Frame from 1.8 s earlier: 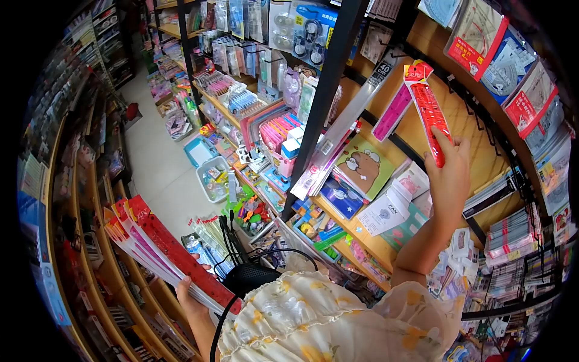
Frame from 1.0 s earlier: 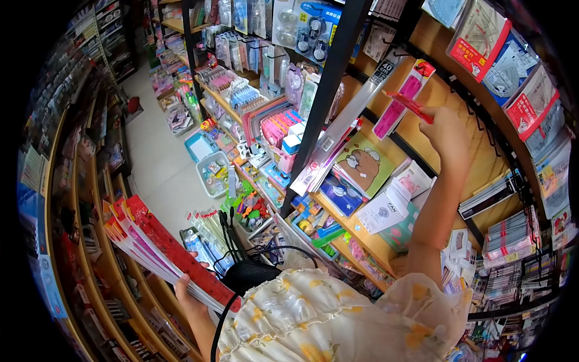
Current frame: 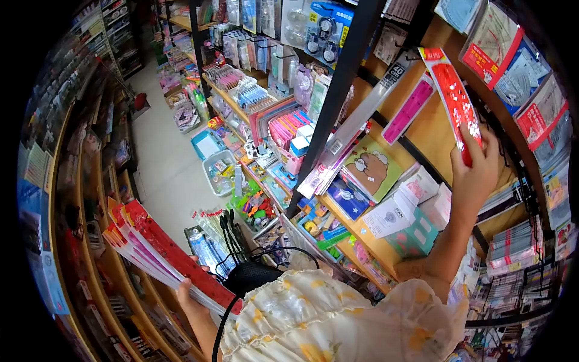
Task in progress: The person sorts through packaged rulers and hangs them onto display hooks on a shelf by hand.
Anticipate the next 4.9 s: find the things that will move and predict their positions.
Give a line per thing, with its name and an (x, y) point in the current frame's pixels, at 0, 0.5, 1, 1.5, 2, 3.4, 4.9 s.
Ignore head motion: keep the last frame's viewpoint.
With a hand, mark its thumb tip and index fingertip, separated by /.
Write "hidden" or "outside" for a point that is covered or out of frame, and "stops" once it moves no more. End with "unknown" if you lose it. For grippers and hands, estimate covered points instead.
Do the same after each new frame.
short red packaged ruler: (455, 101) (449, 118) (438, 101) (411, 106) stops
bundle of packaged rulers: (164, 259) (165, 256) (163, 255) (155, 264) (147, 281) (173, 257) (164, 279)
long red packaged ruler: (177, 257) (178, 254) (176, 254) (170, 257) (164, 271) (197, 239) (303, 175)
left hand: (187, 279)/(190, 262) (190, 276)/(188, 256) (187, 276)/(190, 259) (183, 291)/(186, 257) (178, 306)/(178, 266) (178, 259)/(180, 247) (168, 281)/(167, 266)
right hand: (460, 150)/(466, 127) (450, 168)/(458, 146) (434, 135)/(441, 123) (218, 250)/(204, 225) (139, 266)/(125, 242) (221, 266)/(216, 256) (298, 223)/(296, 220)

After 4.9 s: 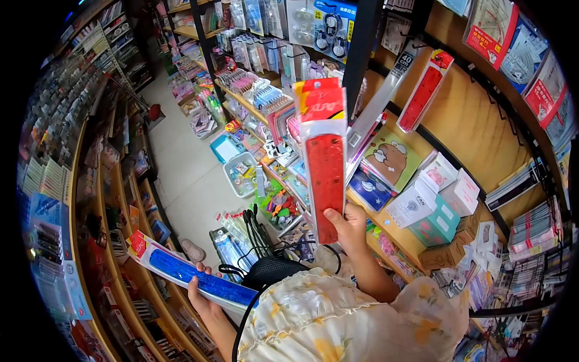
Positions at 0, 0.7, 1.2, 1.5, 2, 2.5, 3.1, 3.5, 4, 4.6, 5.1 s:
bundle of packaged rulers: (192, 276) (193, 280) (196, 276) (198, 273) (200, 257) (201, 262) (204, 266) (205, 263) (203, 270) (197, 265) (198, 266)
long red packaged ruler: (325, 165) (357, 169) (382, 158) (424, 120) (425, 114) (424, 114) (423, 112) (422, 112) (421, 111) (429, 119) (434, 120)
left hand: (196, 278)/(194, 264) (197, 281)/(200, 270) (198, 277)/(201, 267) (201, 273)/(203, 261) (208, 263)/(207, 250) (208, 265)/(206, 252) (208, 266)/(206, 251) (210, 266)/(214, 256) (204, 270)/(208, 261) (202, 268)/(202, 254) (201, 268)/(204, 257)
right hand: (323, 212)/(321, 209) (342, 215)/(350, 211) (361, 200)/(370, 201) (411, 146)/(415, 148) (415, 132)/(416, 137) (417, 127)/(418, 132) (416, 128)/(416, 133) (414, 128)/(415, 133) (413, 127)/(413, 133) (428, 131)/(435, 127) (436, 135)/(446, 128)

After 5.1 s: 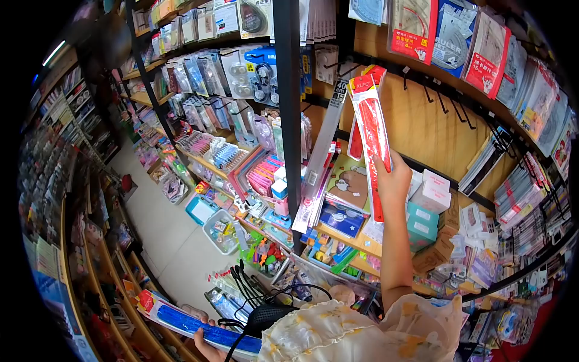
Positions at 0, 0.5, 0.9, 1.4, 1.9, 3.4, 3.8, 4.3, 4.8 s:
bundle of packaged rulers: (196, 328) (196, 328) (196, 328) (197, 331) (196, 334) (199, 342) (200, 343) (182, 326) (190, 316)
long red packaged ruler: (373, 143) (379, 143) (382, 144) (389, 142) (391, 140) (266, 265) (267, 263) (267, 254) (266, 253)
left hand: (199, 329)/(199, 319) (199, 329)/(202, 321) (201, 329)/(204, 321) (201, 332)/(202, 323) (200, 335)/(201, 326) (198, 342)/(196, 331) (198, 343)/(197, 333) (196, 336)/(193, 319) (205, 330)/(200, 311)
right hand: (378, 158)/(387, 146) (381, 154)/(390, 136) (385, 150)/(394, 131) (389, 139)/(395, 123) (393, 136)/(397, 118) (278, 305)/(274, 289) (280, 306)/(279, 288) (281, 301)/(286, 282) (285, 296)/(288, 278)

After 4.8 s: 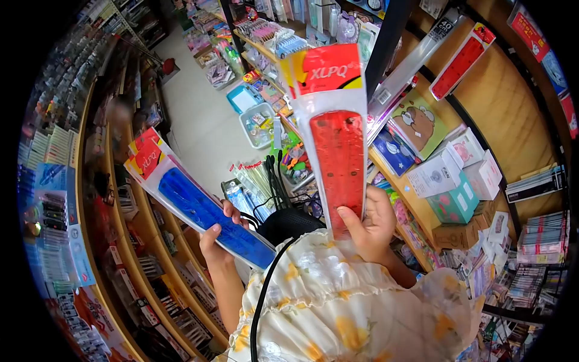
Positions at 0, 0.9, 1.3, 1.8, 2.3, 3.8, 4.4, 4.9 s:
bundle of packaged rulers: (204, 205) (201, 210) (205, 206) (231, 177) (242, 164) (241, 170) (241, 173) (240, 175)
long red packaged ruler: (337, 147) (341, 150) (382, 122) (459, 94) (468, 80) (471, 77) stops
left hand: (217, 228)/(218, 201) (215, 230)/(218, 205) (218, 224)/(225, 208) (246, 195)/(250, 181) (259, 181)/(259, 169) (256, 188)/(255, 175) (257, 189)/(256, 178) (255, 194)/(253, 180)
right hand: (339, 210)/(353, 189) (345, 207)/(359, 185) (383, 177)/(397, 155) (448, 126)/(460, 115) (458, 104)/(471, 96) (465, 94)/(474, 88) (468, 98)/(481, 92) (469, 97)/(480, 92)

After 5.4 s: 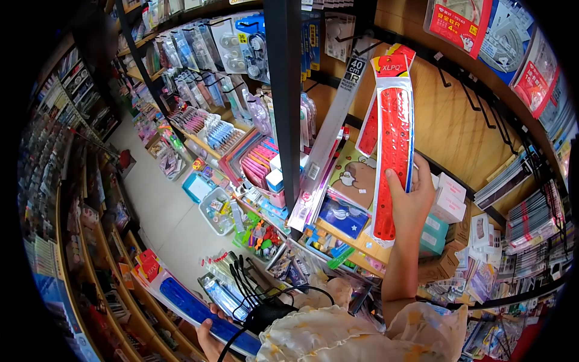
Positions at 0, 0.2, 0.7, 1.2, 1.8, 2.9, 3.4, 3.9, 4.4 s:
bundle of packaged rulers: (192, 305) (190, 306) (189, 305) (200, 248) (352, 81) (375, 89) (370, 75) (402, 57) (407, 94)
long red packaged ruler: (394, 145) (396, 146) (396, 148) (397, 148) (398, 149) (403, 150) (402, 150) (405, 156) (404, 159)
blue packaged ruler: (412, 148) (412, 150) (414, 151) (415, 151) (416, 152) (420, 153) (420, 156) (421, 163) (421, 162)
left hand: (208, 320)/(206, 305) (207, 321)/(205, 305) (206, 320)/(203, 304) (219, 281)/(224, 247) (374, 79)/(374, 62) (395, 86)/(394, 76) (391, 81)/(386, 65) (397, 97)/(388, 73) (385, 105)/(392, 77)
right hand: (391, 171)/(405, 155) (393, 170)/(406, 154) (394, 171)/(411, 152) (397, 168)/(416, 139) (398, 168)/(418, 137) (402, 169)/(420, 137) (404, 173)/(417, 143) (404, 177)/(422, 146) (403, 174)/(417, 143)

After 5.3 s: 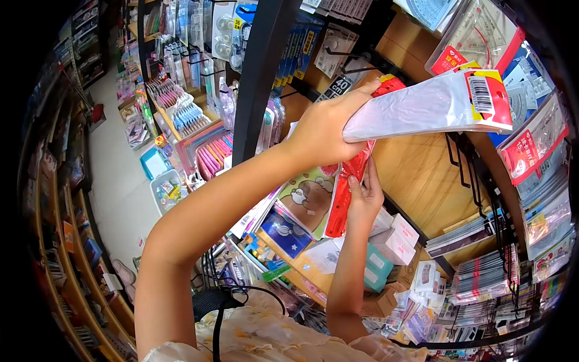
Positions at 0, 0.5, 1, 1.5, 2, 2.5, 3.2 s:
bundle of packaged rulers: (407, 110) (395, 140) (155, 222) (67, 312) hidden (65, 313) hidden
long red packaged ruler: (351, 167) (355, 168) (355, 136) (367, 122) (367, 118) (362, 149) (356, 148)
blue packaged ruler: hidden hidden (350, 117) (360, 106) (357, 117) (357, 184) (341, 192)
left hand: (362, 133)/(374, 98) (362, 156)/(366, 135) (172, 266)/(172, 236) (78, 326)/(76, 306) (76, 329)/(72, 313) (79, 332)/(74, 313) unknown
right hand: (351, 176)/(369, 156) (359, 162)/(361, 154) (354, 137)/(364, 127) (361, 123)/(367, 128) (360, 123)/(361, 132) (342, 183)/(345, 181) (330, 189)/(332, 182)

